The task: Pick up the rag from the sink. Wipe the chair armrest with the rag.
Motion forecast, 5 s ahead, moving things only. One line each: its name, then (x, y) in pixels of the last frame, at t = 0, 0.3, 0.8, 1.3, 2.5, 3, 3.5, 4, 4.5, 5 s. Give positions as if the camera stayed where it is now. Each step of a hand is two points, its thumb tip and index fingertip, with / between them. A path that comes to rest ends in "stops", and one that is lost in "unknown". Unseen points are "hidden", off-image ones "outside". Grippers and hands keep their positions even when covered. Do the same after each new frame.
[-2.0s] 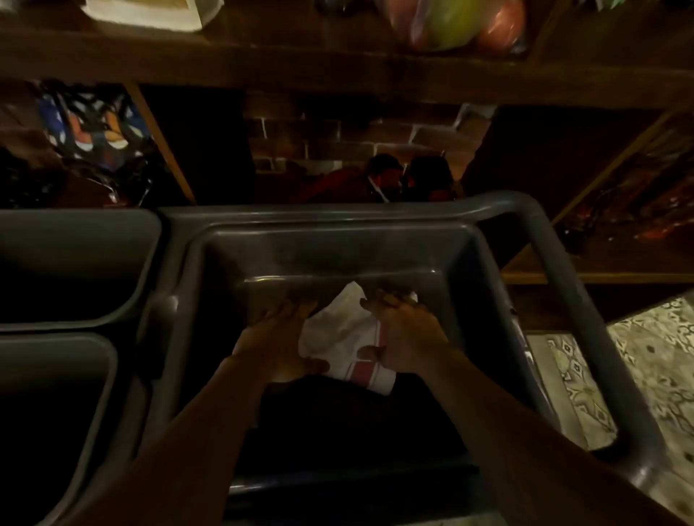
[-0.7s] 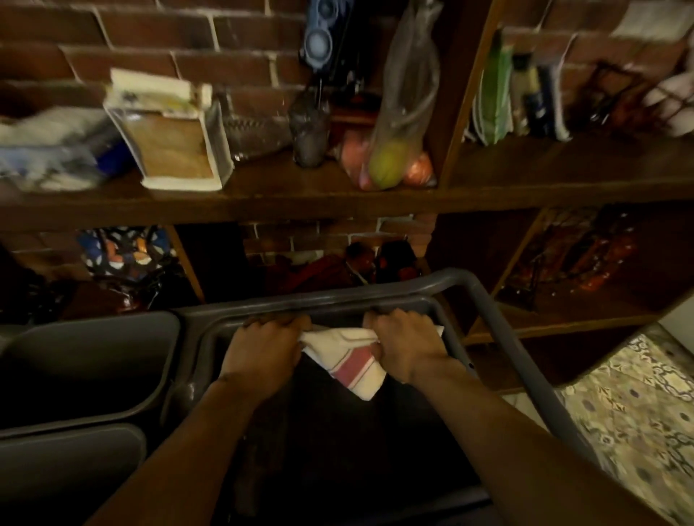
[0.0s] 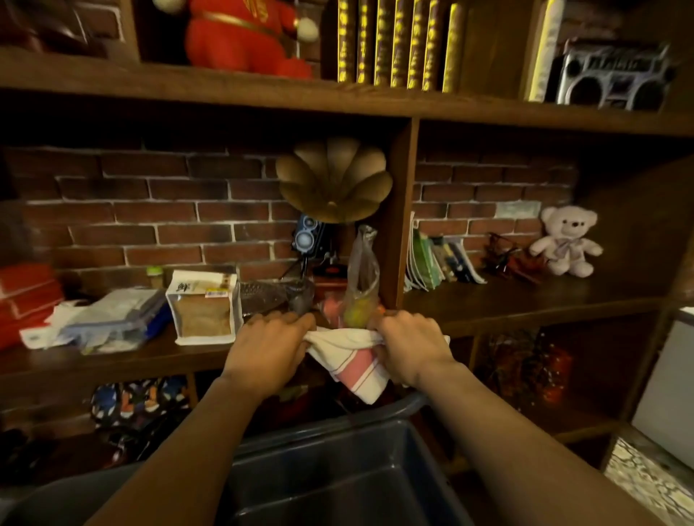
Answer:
white rag with red stripe: (350, 358) (365, 344) (473, 399) outside outside outside outside outside outside outside
left hand: (312, 340)/(313, 327) (325, 323)/(324, 310) (430, 366)/(434, 353) outside outside outside outside outside outside outside
right hand: (378, 342)/(370, 329) (396, 326)/(389, 314) (508, 394)/(501, 373) outside outside outside outside outside outside outside

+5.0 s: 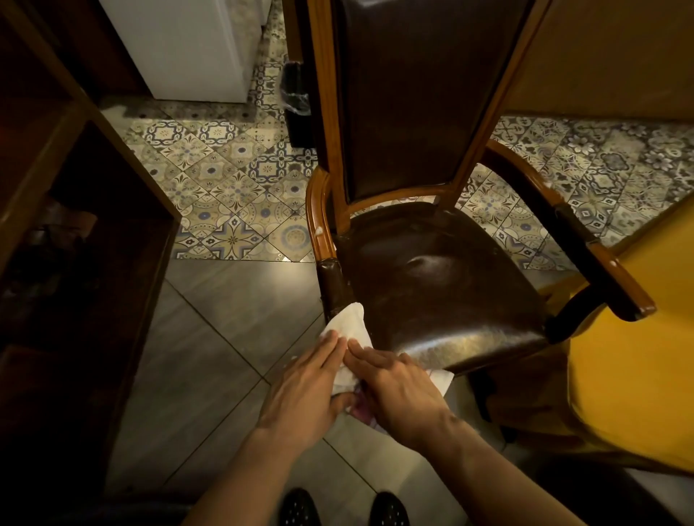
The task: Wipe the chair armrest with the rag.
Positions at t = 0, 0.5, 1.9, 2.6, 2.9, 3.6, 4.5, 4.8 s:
white rag with red stripe: (350, 356) (357, 387) (341, 291) (317, 224) (314, 205) (314, 204) (343, 265) (411, 233)
left hand: (355, 389)/(345, 328) (357, 412)/(355, 355) (325, 301)/(338, 261) (309, 231)/(312, 202) (303, 207)/(311, 181) (305, 204)/(314, 182) (330, 260)/(346, 238) (386, 225)/(414, 197)
right hand: (346, 398)/(340, 347) (361, 417)/(346, 369) (351, 304)/(334, 276) (324, 226)/(308, 211) (321, 204)/(309, 192) (321, 204)/(309, 191) (352, 260)/(340, 237) (427, 237)/(410, 199)

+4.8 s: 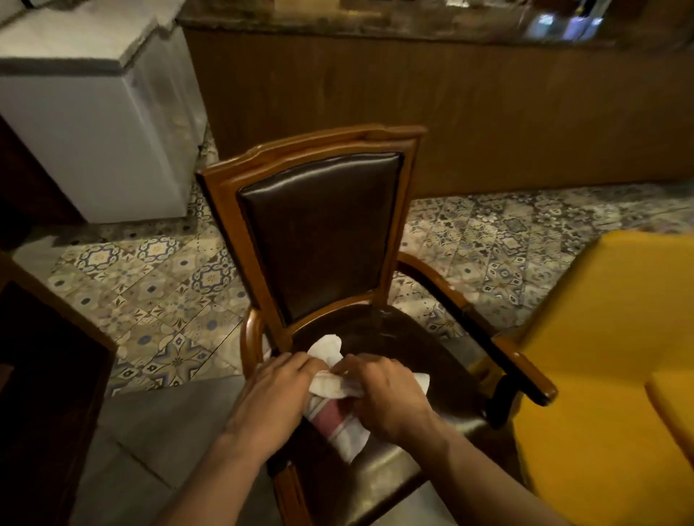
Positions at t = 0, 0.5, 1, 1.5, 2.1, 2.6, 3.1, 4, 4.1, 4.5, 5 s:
white rag with red stripe: (334, 395) (541, 385) (559, 361) (518, 336) (522, 352) (547, 376) (584, 413) (512, 303) (496, 296) (473, 299) (456, 283)
left hand: (312, 388)/(332, 358) (512, 376)/(541, 345) (529, 359)/(557, 334) (496, 343)/(514, 317) (509, 344)/(518, 330) (536, 366)/(542, 350) (587, 402)/(586, 390) (493, 307)/(508, 288) (478, 299)/(491, 282) (461, 298)/(471, 284) (445, 281)/(455, 268)
right hand: (348, 396)/(329, 362) (572, 402)/(539, 358) (578, 378)/(561, 347) (535, 344)/(520, 320) (531, 353)/(516, 334) (557, 375)/(540, 356) (592, 408)/(581, 396) (526, 301)/(509, 288) (510, 294)/(494, 282) (480, 295)/(468, 287) (463, 277)/(453, 272)

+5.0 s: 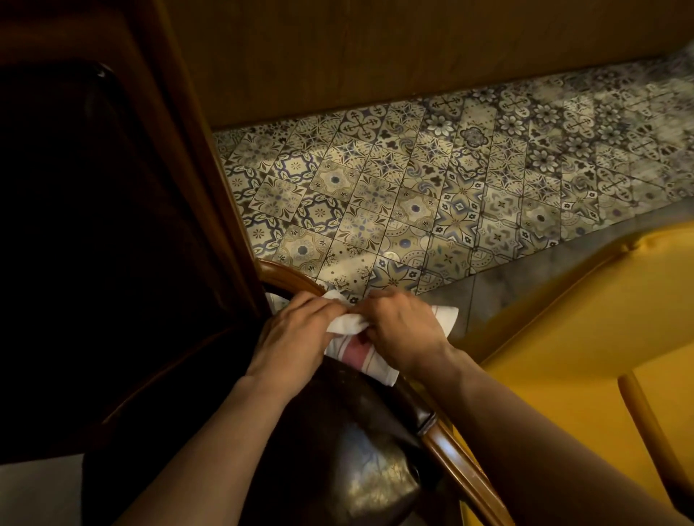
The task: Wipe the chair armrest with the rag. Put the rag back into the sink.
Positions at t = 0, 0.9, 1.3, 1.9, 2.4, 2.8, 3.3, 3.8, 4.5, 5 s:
white rag with red stripe: (351, 335) (353, 334) (375, 361) (460, 446) outside hidden hidden hidden hidden hidden
left hand: (333, 331)/(350, 303) (325, 327)/(350, 306) (354, 351)/(375, 329) (424, 429)/(466, 399) outside unknown
right hand: (362, 323)/(348, 309) (364, 322)/(352, 310) (390, 349)/(374, 333) (482, 443)/(456, 403) outside unknown

